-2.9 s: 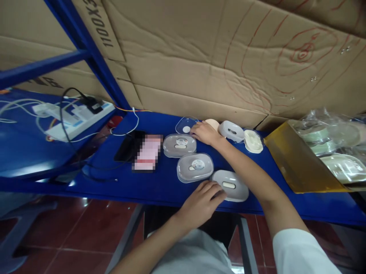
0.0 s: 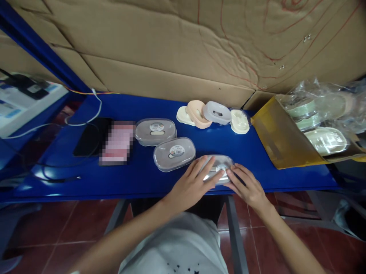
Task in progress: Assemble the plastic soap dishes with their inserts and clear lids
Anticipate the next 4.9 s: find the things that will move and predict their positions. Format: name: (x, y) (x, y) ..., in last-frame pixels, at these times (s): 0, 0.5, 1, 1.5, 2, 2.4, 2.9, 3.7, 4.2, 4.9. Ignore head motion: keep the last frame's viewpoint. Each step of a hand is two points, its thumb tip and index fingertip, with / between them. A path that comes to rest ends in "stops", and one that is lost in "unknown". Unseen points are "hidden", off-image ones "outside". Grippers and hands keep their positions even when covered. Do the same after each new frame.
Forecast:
grey slotted soap dish: (216, 170) (215, 166) (240, 148) (250, 143) stops
clear lid with sticker: (218, 167) (216, 163) (242, 145) (252, 140) stops
peach slotted soap dish: (198, 113) (198, 113) (198, 113) (200, 115) (230, 136) (218, 155) (212, 165) (199, 164) stops
cream oval tray: (183, 116) (183, 116) (183, 116) (183, 116) (197, 129) (209, 173) hidden hidden hidden hidden
clear lid with sticker: hidden hidden hidden hidden hidden hidden hidden (219, 116) (222, 117) (201, 162)
grey slotted soap dish: (217, 113) (217, 113) (217, 113) (217, 113) (217, 113) (217, 113) (217, 113) (198, 117) (191, 120) (191, 120)
left hand: (213, 185)/(223, 170) (211, 181)/(219, 164) (180, 173)/(194, 162) (164, 165)/(180, 157) (210, 152)/(213, 139) (206, 179)/(210, 168) (201, 176)/(206, 167) (193, 176)/(195, 169) (194, 178)/(195, 170) (188, 174)/(184, 154)
right hand: (228, 183)/(229, 171) (225, 178)/(224, 162) (239, 160)/(250, 141) (200, 129)/(202, 120) (231, 148)/(231, 142) (223, 173)/(219, 160) (221, 184)/(212, 171) (191, 129)/(189, 118) (225, 128)/(224, 128) unknown

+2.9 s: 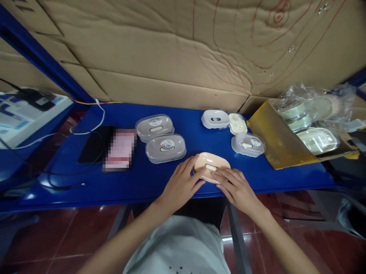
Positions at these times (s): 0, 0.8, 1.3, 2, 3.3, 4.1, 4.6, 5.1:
peach slotted soap dish: (211, 167) (199, 167) (197, 167) (196, 167) (196, 171) (199, 138) stops
clear lid with sticker: hidden (216, 121) (218, 122) (200, 165) (197, 168) (198, 135) stops
grey slotted soap dish: (215, 119) (196, 123) (190, 125) (190, 125) (190, 125) (190, 125) (190, 125) (187, 117)
cream oval tray: (237, 123) (237, 123) (237, 123) (237, 123) (237, 123) (228, 121) (211, 126) (211, 126)
clear lid with sticker: hidden hidden hidden hidden hidden hidden (229, 116) (236, 121)
left hand: (201, 179)/(206, 170) (194, 180)/(195, 173) (194, 181)/(195, 173) (189, 177)/(184, 159) (194, 185)/(187, 163) (190, 180)/(192, 170) (190, 181)/(193, 172) (190, 181)/(192, 173)
right hand: (221, 186)/(212, 174) (190, 134)/(188, 124) (222, 132)/(221, 132) unknown

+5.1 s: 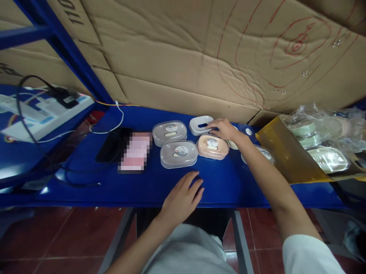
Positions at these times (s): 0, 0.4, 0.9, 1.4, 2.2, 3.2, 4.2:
grey slotted soap dish: (202, 126) (213, 148) (205, 182) (201, 173) (219, 178) (212, 178) (208, 181)
cream oval tray: (233, 143) (233, 143) (233, 137) (232, 183) hidden hidden hidden
clear lid with sticker: (247, 132) (247, 132) (247, 132) (247, 132) (247, 132) hidden (210, 178)
left hand: (201, 188)/(203, 181) (203, 195)/(198, 173) (199, 194)/(199, 188) (191, 187)/(190, 180) (208, 192)/(212, 185) (201, 194)/(204, 176) (200, 193)/(202, 168)
right hand: (211, 131)/(206, 128) (224, 160)/(219, 154) (231, 146)/(232, 147) (238, 201)/(234, 197) (227, 199)/(232, 181) unknown

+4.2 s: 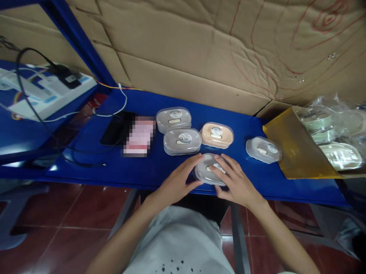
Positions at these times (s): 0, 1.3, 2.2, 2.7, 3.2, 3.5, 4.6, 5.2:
grey slotted soap dish: (210, 170) (233, 137) (240, 120) stops
clear lid with sticker: (212, 167) (234, 134) (243, 117) stops
grey slotted soap dish: (182, 142) (184, 145) (197, 155) (225, 148) (240, 157) stops
clear lid with sticker: (183, 139) (185, 140) (217, 136) stops
grey slotted soap dish: (173, 120) (173, 120) (173, 120) (173, 120) (173, 120) (173, 120) (186, 123) (180, 110)
clear lid with sticker: (174, 116) (174, 116) (174, 116) (174, 116) (177, 115) (181, 106) (166, 112) (166, 112)
left hand: (202, 181)/(205, 156) (180, 155)/(181, 141) (188, 168)/(190, 155) (189, 169)/(192, 161) (175, 133)/(173, 110) (181, 118)/(174, 105) (187, 131)/(190, 126) (193, 141)/(194, 131)
right hand: (217, 184)/(209, 169) (234, 149)/(230, 136) (200, 171)/(194, 159) (228, 165)/(224, 156) (212, 174)/(206, 162) (204, 175)/(201, 164) stops

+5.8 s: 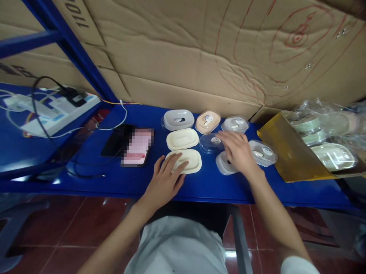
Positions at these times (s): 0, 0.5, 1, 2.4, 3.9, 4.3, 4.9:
peach slotted soap dish: (208, 123) (208, 123) (206, 130) (223, 149) stops
clear lid with sticker: (209, 119) (207, 120) (199, 119) stops
grey slotted soap dish: (235, 126) (235, 126) (235, 126) (235, 126) (232, 118) (242, 125) (246, 125)
clear lid with sticker: (237, 123) (237, 123) (237, 123) (231, 124) (202, 121) stops
cream oval tray: (184, 161) (178, 158) (177, 158) (179, 159) (181, 158) stops
right hand: (225, 146)/(213, 137) (210, 128)/(204, 116) (206, 136)/(203, 129) (236, 127)/(230, 122) (235, 124)/(232, 121) (245, 130)/(240, 125) (256, 155)/(252, 141)

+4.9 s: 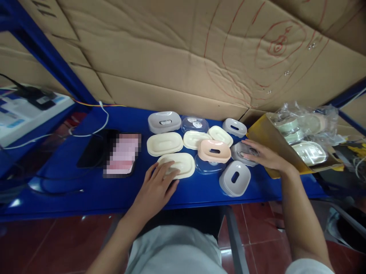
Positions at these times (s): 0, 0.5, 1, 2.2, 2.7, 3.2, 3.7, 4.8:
grey slotted soap dish: (245, 154) (245, 154) (239, 147) (206, 116) stops
clear lid with sticker: (246, 151) (221, 129) (217, 131) hidden hidden hidden hidden hidden
peach slotted soap dish: (214, 151) (214, 151) (214, 151) (215, 150) (216, 134) stops
grey slotted soap dish: (235, 178) (235, 178) (235, 178) (235, 178) (235, 178) (239, 180) (247, 173) (247, 173)
clear lid with sticker: (209, 165) (209, 165) (209, 165) (209, 165) (209, 165) (209, 165) (203, 171) (220, 158)
cream oval tray: (176, 165) (177, 166) (176, 164) (171, 166) (171, 166) (170, 164) (164, 177) (171, 180)
left hand: (176, 179)/(180, 172) (175, 179)/(180, 172) (176, 179)/(180, 172) (205, 183)/(209, 171) (199, 186)/(205, 176) (167, 184)/(172, 173) (163, 191)/(169, 185) (170, 195)/(172, 174)
right hand: (246, 155)/(242, 141) (221, 133)/(222, 120) (238, 154)/(236, 147) (225, 163)/(220, 155) (226, 141)/(222, 136) (237, 193)/(233, 180) (208, 187)/(204, 170) (175, 135)/(163, 130)

